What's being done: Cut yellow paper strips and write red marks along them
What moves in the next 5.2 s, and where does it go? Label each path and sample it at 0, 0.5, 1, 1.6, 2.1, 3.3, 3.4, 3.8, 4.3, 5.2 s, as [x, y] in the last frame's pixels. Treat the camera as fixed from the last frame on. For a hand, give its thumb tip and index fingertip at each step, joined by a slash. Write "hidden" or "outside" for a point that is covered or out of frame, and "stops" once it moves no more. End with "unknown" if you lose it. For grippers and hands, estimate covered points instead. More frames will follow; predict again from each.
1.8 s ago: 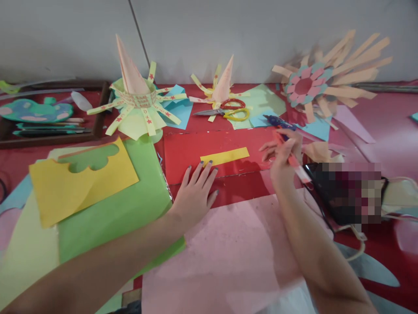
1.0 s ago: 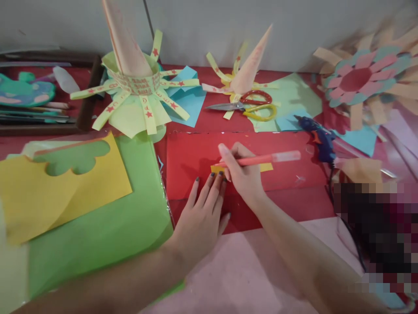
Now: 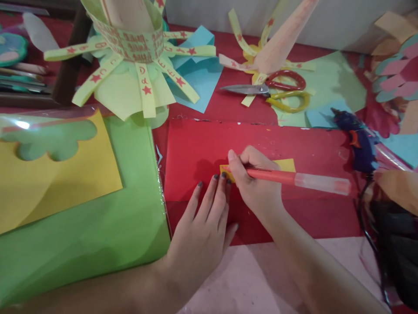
red marker pen: [286, 178] [293, 177] [294, 173] [301, 172] [298, 172] [295, 175] [302, 172] [309, 174] [307, 177] [290, 152]
left hand: [235, 220]/[226, 191] [235, 219]/[226, 189] [235, 219]/[227, 188] [235, 218]/[228, 187] [235, 218]/[228, 186] [233, 218]/[229, 185] [234, 218]/[230, 185] [239, 222]/[227, 181] [240, 219]/[236, 181] [232, 210]/[231, 176]
right hand: [230, 154]/[247, 177] [236, 151]/[253, 176] [235, 153]/[251, 176] [241, 152]/[253, 176] [240, 152]/[251, 176] [239, 154]/[255, 176] [245, 151]/[258, 175] [255, 145]/[264, 173] [263, 146]/[263, 168] [241, 134]/[255, 158]

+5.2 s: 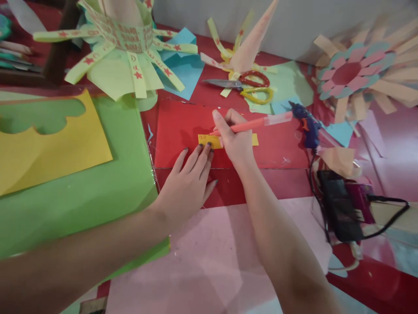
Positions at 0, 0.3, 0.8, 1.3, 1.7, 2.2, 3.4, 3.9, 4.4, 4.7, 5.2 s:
right hand: [216, 112]/[229, 133] [212, 117]/[223, 135] [212, 119]/[225, 136] [214, 122]/[227, 136] [215, 121]/[227, 136] [214, 120]/[226, 135] [218, 119]/[232, 134] [220, 120]/[231, 134] [222, 124]/[233, 135] [220, 124]/[234, 135] [225, 122]/[236, 134]

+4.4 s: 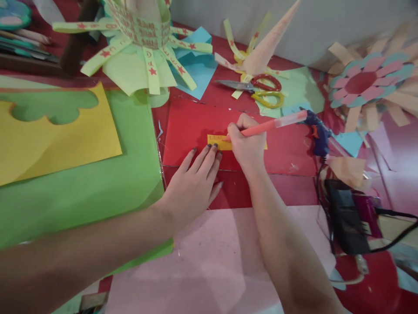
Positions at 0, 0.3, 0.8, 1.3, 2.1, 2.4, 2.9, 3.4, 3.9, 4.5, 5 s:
red marker pen: [265, 127] [263, 128] [270, 126] [282, 131] [280, 131] [280, 131] [278, 131] [278, 131] [260, 133] [255, 136] [252, 136]
right hand: [232, 124]/[244, 136] [230, 124]/[244, 136] [235, 123]/[247, 135] [246, 115]/[254, 136] [244, 114]/[254, 135] [245, 114]/[255, 134] [244, 114]/[254, 134] [245, 114]/[253, 134] [223, 118]/[233, 140] [220, 124]/[232, 142] [219, 125]/[232, 142]

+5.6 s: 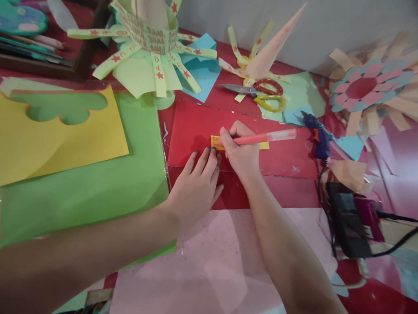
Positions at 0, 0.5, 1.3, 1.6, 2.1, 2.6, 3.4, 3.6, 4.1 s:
red marker pen: [256, 139] [258, 139] [259, 139] [259, 138] [261, 138] [263, 136] stops
right hand: [223, 129]/[235, 145] [226, 127]/[237, 143] [227, 128]/[237, 144] [226, 128]/[238, 145] [229, 126]/[241, 143] [231, 129]/[242, 144] [231, 130]/[244, 144] [236, 131]/[247, 143] [235, 129]/[247, 143]

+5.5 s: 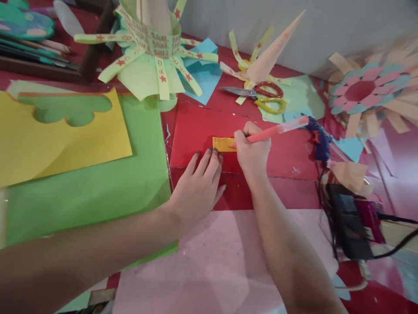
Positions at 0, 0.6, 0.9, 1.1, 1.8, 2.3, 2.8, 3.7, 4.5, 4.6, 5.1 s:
red marker pen: [269, 133] [277, 136] [287, 143] [286, 142] [274, 135] [273, 135] [270, 146] [256, 140] [261, 139] stops
left hand: [223, 183]/[221, 157] [233, 191]/[231, 162] [232, 189]/[229, 161] [231, 188]/[228, 160] [225, 186]/[219, 157] [223, 185]/[218, 158] stops
right hand: [240, 133]/[251, 143] [245, 122]/[251, 140] [260, 118]/[261, 140] [257, 119]/[259, 140] [243, 121]/[248, 139] [242, 121]/[247, 140] [235, 123]/[243, 145] [224, 129]/[235, 145] [229, 130]/[240, 144] stops

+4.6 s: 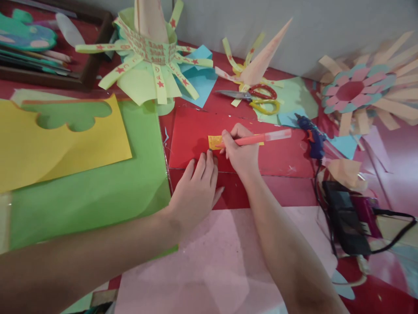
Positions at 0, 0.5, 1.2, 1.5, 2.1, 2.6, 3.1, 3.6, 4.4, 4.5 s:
red marker pen: [255, 139] [255, 138] [260, 137] [259, 137] [260, 137] stops
right hand: [224, 131]/[235, 145] [225, 133]/[236, 145] [230, 131]/[239, 144] [228, 134]/[238, 146] [229, 133]/[239, 145] [230, 134]/[239, 145] [236, 129]/[245, 145] [232, 133]/[242, 145] [236, 134]/[243, 146] [235, 135]/[243, 146]

